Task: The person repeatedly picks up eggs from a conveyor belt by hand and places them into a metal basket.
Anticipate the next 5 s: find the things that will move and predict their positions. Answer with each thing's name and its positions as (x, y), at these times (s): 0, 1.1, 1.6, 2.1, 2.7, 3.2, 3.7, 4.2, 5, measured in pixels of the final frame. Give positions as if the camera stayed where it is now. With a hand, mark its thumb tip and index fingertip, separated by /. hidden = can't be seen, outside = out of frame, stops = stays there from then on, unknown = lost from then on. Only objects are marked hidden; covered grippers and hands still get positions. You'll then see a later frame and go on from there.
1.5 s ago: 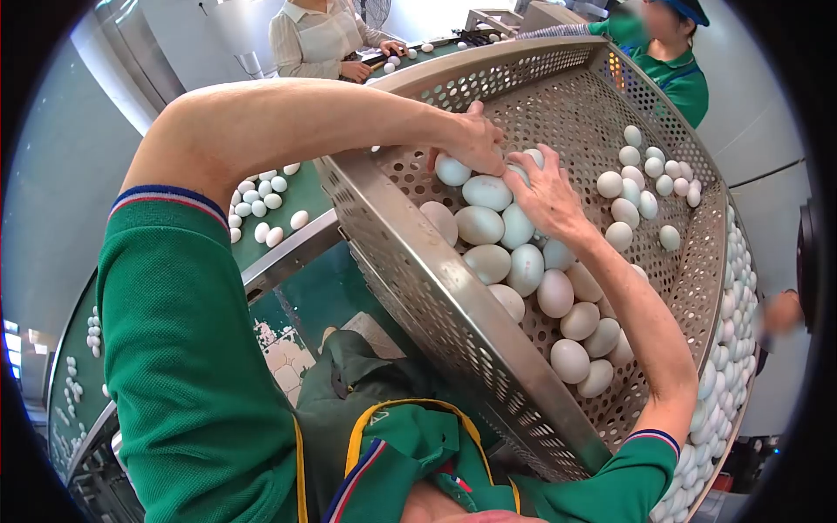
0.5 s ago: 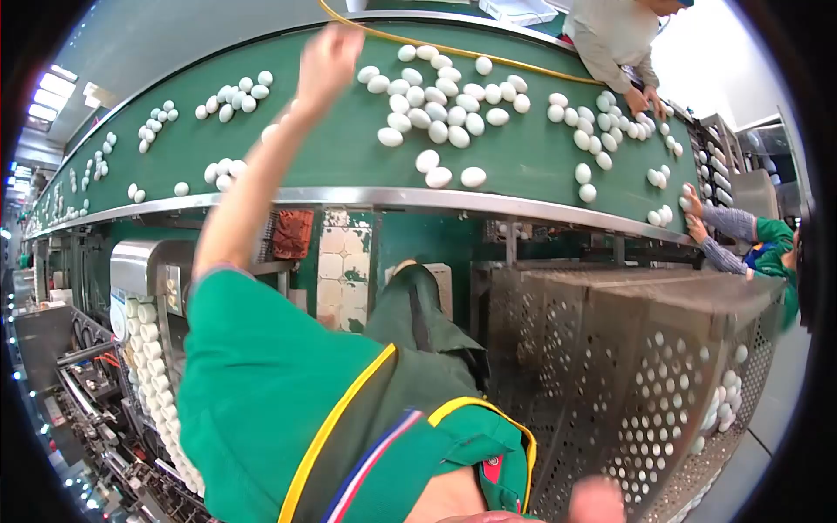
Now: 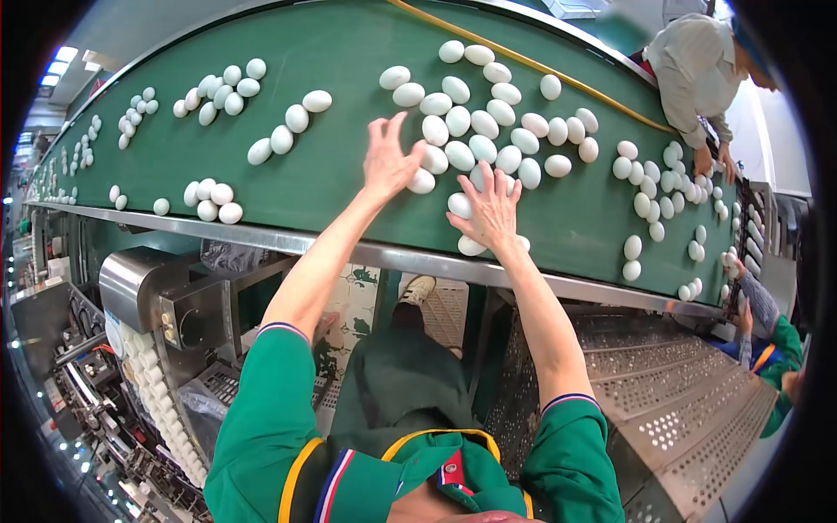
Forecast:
handful of pale eggs: (426, 169) (453, 96) hidden (702, 440) (704, 442) hidden hidden hidden hidden
handful of white eggs: (468, 220) (602, 447) outside (686, 470) (677, 493) hidden hidden hidden hidden
handful of pale blue eggs: hidden hidden hidden hidden hidden hidden (526, 167) (470, 122) (537, 146)
handful of white eggs: hidden hidden hidden hidden hidden hidden (639, 287) (611, 235) (676, 512)
left hand: (422, 146)/(399, 116) (474, 95)/(469, 92) unknown
right hand: (456, 220)/(464, 181) (605, 504)/(616, 464) outside (672, 485)/(687, 470) (657, 509)/(669, 485) outside (609, 333)/(624, 317) (587, 232)/(604, 227) outside/(656, 503)

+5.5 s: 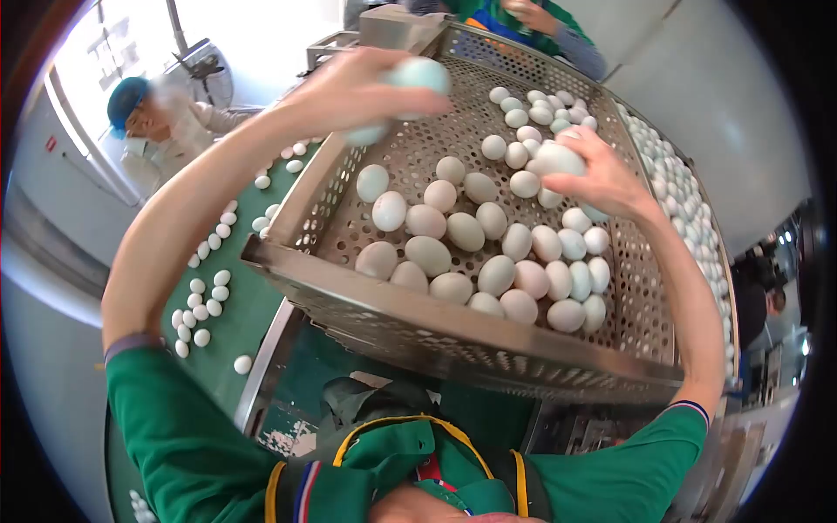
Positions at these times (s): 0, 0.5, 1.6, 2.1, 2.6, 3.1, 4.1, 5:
handful of pale blue eggs: (396, 97) (418, 159) hidden hidden hidden hidden hidden hidden
handful of white eggs: (565, 162) (453, 132) hidden hidden hidden hidden hidden hidden
handful of pale eggs: hidden hidden (167, 358) (177, 344) (186, 345) (188, 108) (481, 93) hidden
handful of white eggs: hidden hidden (174, 328) (194, 311) (204, 318) (240, 318) (595, 146) hidden
left hand: (427, 114)/(406, 98) (429, 179)/(420, 151) (174, 407)/(164, 411) (192, 349)/(178, 338) (192, 337)/(187, 336) (193, 98)/(210, 91) (486, 114)/(486, 97) unknown
right hand: (548, 182)/(550, 155) (439, 152)/(445, 127) (210, 349)/(207, 317) (209, 323)/(198, 307) (203, 326)/(207, 319) (478, 486)/(382, 389) (575, 156)/(592, 151) unknown

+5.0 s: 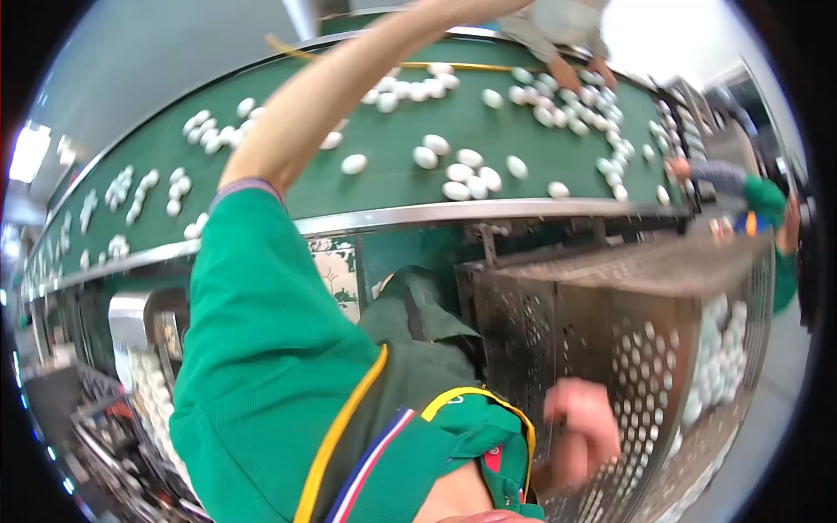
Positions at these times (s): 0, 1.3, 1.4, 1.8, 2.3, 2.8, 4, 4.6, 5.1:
handful of pale eggs: (472, 174) (455, 180) (445, 174) (436, 160) (480, 154) (546, 242) (740, 329) (733, 334) hidden
handful of pale eggs: (430, 152) (430, 152) (430, 152) (414, 158) (393, 160) (410, 202) (723, 270) (719, 298) hidden

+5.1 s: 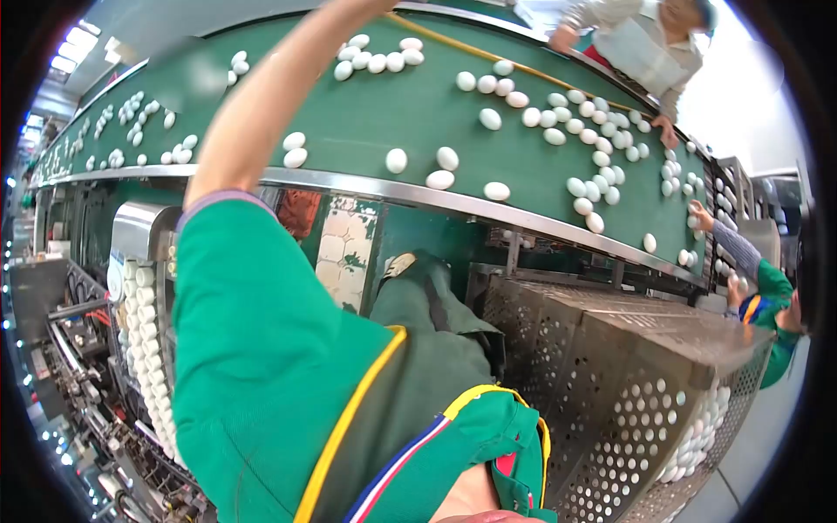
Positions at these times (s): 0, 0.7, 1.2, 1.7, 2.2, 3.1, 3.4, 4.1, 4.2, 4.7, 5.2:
handful of pale eggs: (445, 169) (440, 161) (471, 166) (565, 369) (669, 513) (661, 517) hidden hidden hidden hidden hidden
handful of pale eggs: hidden (399, 145) (379, 60) (608, 32) (749, 422) hidden hidden hidden hidden hidden hidden
handful of pale eggs: (585, 205) (585, 205) (585, 205) (585, 205) (585, 205) (585, 205) (585, 205) (585, 205) (585, 205) (518, 184) (558, 172)
left hand: outside (405, 147)/(406, 143) (394, 62)/(377, 62) (620, 29)/(614, 37) (733, 436)/(751, 415) (744, 389)/(752, 385) unknown

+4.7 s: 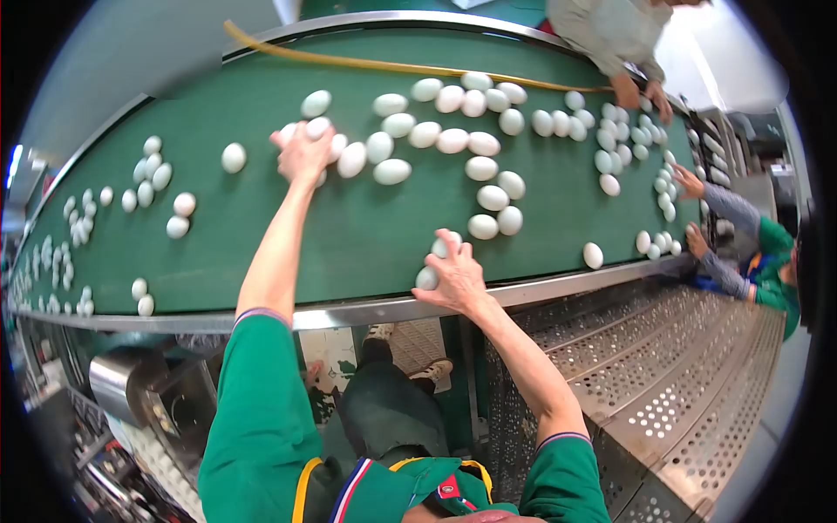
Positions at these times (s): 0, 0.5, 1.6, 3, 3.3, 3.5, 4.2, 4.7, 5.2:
handful of pale eggs: (306, 139) (299, 143) (762, 377) hidden hidden hidden hidden hidden hidden
handful of pale eggs: (439, 260) (461, 289) (693, 518) hidden hidden hidden hidden hidden hidden
handful of pale blue eggs: hidden hidden hidden hidden (421, 234) (421, 234) (443, 209) (431, 204) hidden
handful of white eggs: hidden hidden hidden hidden hidden hidden (552, 190) (534, 166) hidden
left hand: (331, 130)/(308, 125) (299, 117)/(301, 118) (750, 398)/(762, 383) unknown
right hand: (422, 292)/(433, 265) (469, 283)/(449, 265) unknown

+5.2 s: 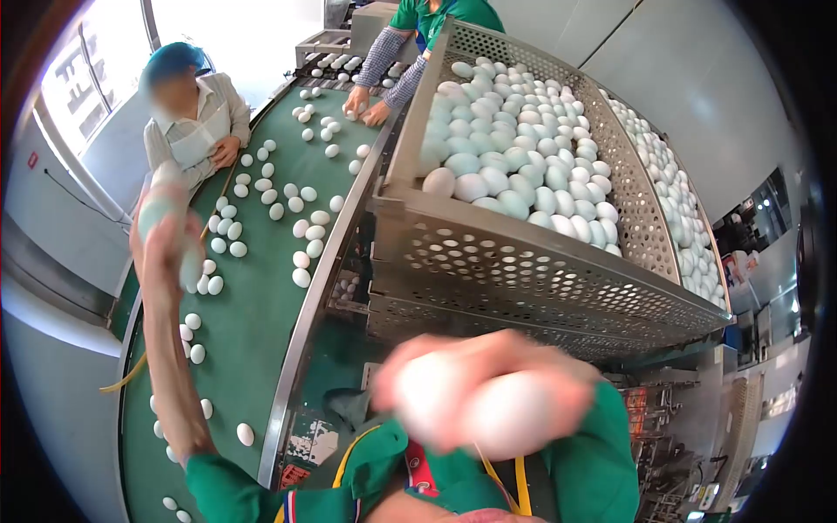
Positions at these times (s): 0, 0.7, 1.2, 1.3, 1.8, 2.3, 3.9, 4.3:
handful of pale blue eggs: (167, 222) (465, 172) (446, 169) (454, 171) (452, 204) (441, 201) hidden hidden
handful of white eggs: (471, 405) (534, 175) (528, 167) (530, 169) (524, 188) (586, 227) hidden hidden
left hand: (164, 213)/(169, 181) (479, 194)/(457, 178) (476, 183)/(426, 170) (479, 192)/(433, 175) (479, 202)/(438, 190) (455, 216)/(430, 190) (155, 247)/(146, 244) (278, 351)/(264, 345)
right hand: (585, 434)/(446, 437) (547, 203)/(525, 178) (543, 190)/(521, 169) (546, 190)/(523, 168) (543, 207)/(518, 188) (606, 243)/(589, 224) (609, 245)/(583, 238) (294, 320)/(284, 304)

